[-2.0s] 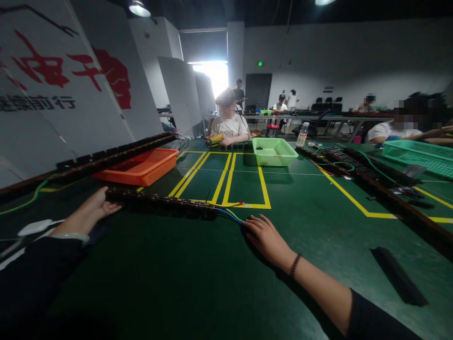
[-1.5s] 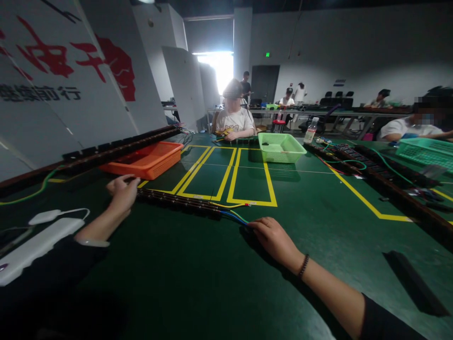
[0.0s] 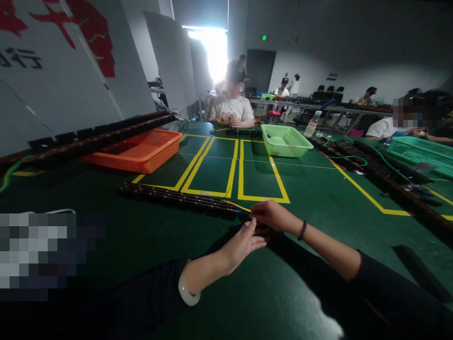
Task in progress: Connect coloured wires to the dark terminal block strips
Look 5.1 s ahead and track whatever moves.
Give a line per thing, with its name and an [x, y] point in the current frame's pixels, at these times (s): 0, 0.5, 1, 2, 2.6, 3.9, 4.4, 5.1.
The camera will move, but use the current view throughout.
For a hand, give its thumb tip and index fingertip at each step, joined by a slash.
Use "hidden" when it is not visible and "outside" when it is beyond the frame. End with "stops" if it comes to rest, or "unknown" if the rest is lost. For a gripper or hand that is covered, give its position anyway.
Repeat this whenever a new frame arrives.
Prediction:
left hand: [256, 219]/[264, 223] [251, 219]/[255, 220] [251, 217]/[258, 220] [249, 217]/[257, 218] [250, 217]/[254, 218] [248, 214]/[255, 213] [249, 214]/[253, 215] [248, 215]/[254, 218]
right hand: [251, 216]/[253, 221] [254, 230]/[244, 223] [258, 218]/[258, 220] [255, 230]/[256, 227] [254, 231]/[259, 232] [260, 228]/[252, 220] [259, 227]/[247, 219] [260, 238]/[253, 238]

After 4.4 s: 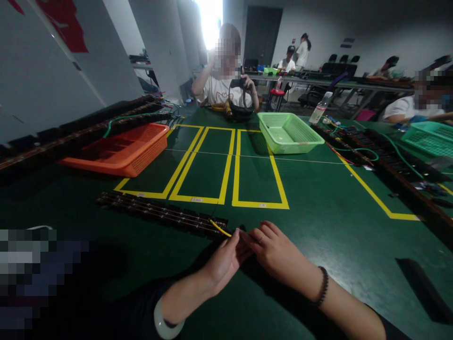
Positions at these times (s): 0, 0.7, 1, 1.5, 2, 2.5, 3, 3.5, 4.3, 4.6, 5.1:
left hand: [243, 232]/[247, 234] [242, 232]/[248, 235] [240, 229]/[247, 238] [241, 230]/[247, 239] [239, 227]/[250, 238] [239, 229]/[253, 236] [241, 229]/[252, 236] [243, 232]/[252, 242] [246, 233]/[256, 241] [250, 238]/[259, 252] [252, 241]/[258, 266]
right hand: [253, 246]/[240, 236] [254, 260]/[247, 259] [258, 265]/[245, 261] [263, 230]/[254, 223] [260, 231]/[251, 224] [252, 267]/[258, 257] [273, 240]/[264, 231] [267, 249]/[265, 252] [272, 252]/[257, 244] [269, 247]/[260, 244] [258, 240]/[255, 238]

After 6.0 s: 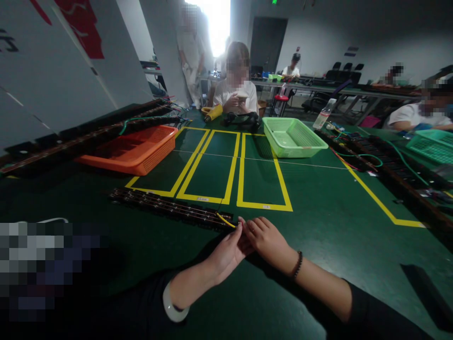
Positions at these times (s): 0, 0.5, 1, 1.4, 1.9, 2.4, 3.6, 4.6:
left hand: [244, 225]/[251, 226] [246, 227]/[251, 228] [244, 226]/[259, 225] [243, 225]/[260, 225] [244, 225]/[256, 228] [246, 228]/[251, 234] [245, 226]/[249, 234] [245, 226]/[256, 235]
right hand: [249, 234]/[240, 224] [251, 238]/[246, 228] [252, 240]/[251, 249] [251, 245]/[251, 252] [254, 241]/[246, 234] [257, 244]/[247, 235] [264, 234]/[252, 224] [257, 255]/[255, 250]

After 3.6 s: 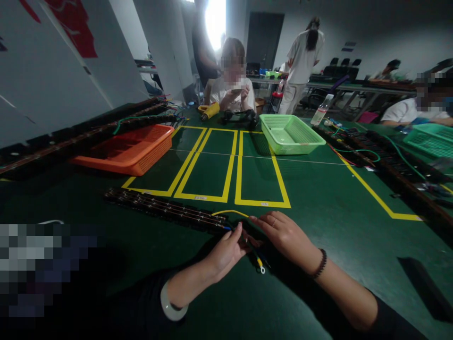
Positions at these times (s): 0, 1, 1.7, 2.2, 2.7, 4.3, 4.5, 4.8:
left hand: [243, 224]/[247, 232] [243, 224]/[254, 233] [245, 226]/[252, 233] [243, 225]/[250, 231] [244, 224]/[256, 232] [247, 231]/[255, 242] unknown
right hand: [262, 231]/[250, 222] [256, 252]/[254, 247] [269, 233]/[264, 231] [256, 243]/[258, 238] [272, 232]/[261, 226] unknown

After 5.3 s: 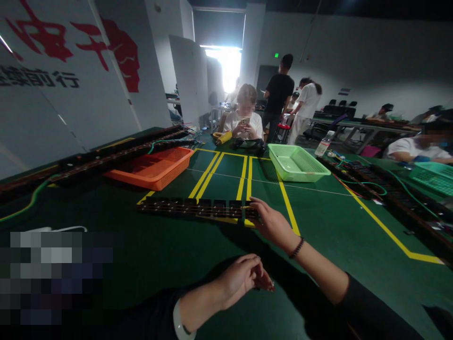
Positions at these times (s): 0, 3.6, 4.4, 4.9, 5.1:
dark terminal strip with yellow, green and blue wires: [198, 209] [309, 169] stops
dark terminal strip with long green wire and white cable tie: [168, 144] [176, 144] [185, 212] [190, 217] [195, 220]
left hand: [260, 259]/[261, 272] [133, 137]/[144, 139] [136, 189]/[141, 193] [142, 200]/[142, 198] [164, 209]/[166, 204]
right hand: [253, 219]/[250, 209] [288, 253]/[279, 240] [283, 259]/[278, 239] [286, 255]/[279, 253] [287, 257]/[280, 254]

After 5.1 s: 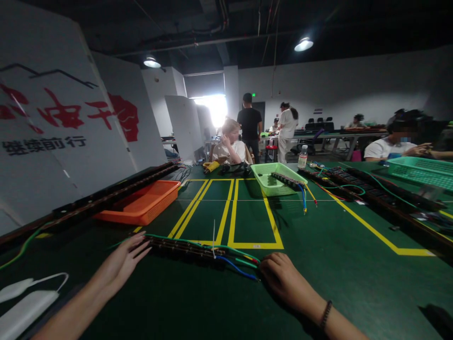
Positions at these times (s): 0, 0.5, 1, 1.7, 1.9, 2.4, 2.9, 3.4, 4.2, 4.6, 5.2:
dark terminal strip with long green wire and white cable tie: [177, 248] [176, 250] [176, 250] [172, 254] stops
left hand: [144, 240]/[146, 235] [251, 299]/[258, 309] [246, 287]/[256, 298] [234, 264]/[236, 270] [234, 265]/[234, 272] [235, 268]/[236, 274] [233, 263]/[244, 272] [235, 266]/[244, 274] [237, 265]/[245, 272] [238, 265]/[246, 275] [239, 268]/[248, 276]
right hand: [267, 273]/[261, 271] [249, 263]/[248, 252] [236, 271]/[246, 274] [238, 278]/[234, 275] [238, 282]/[232, 277] [243, 289]/[237, 283] [255, 261]/[252, 265] [256, 260]/[245, 251] [256, 291]/[245, 279] [259, 273]/[251, 268] [260, 281]/[249, 271]

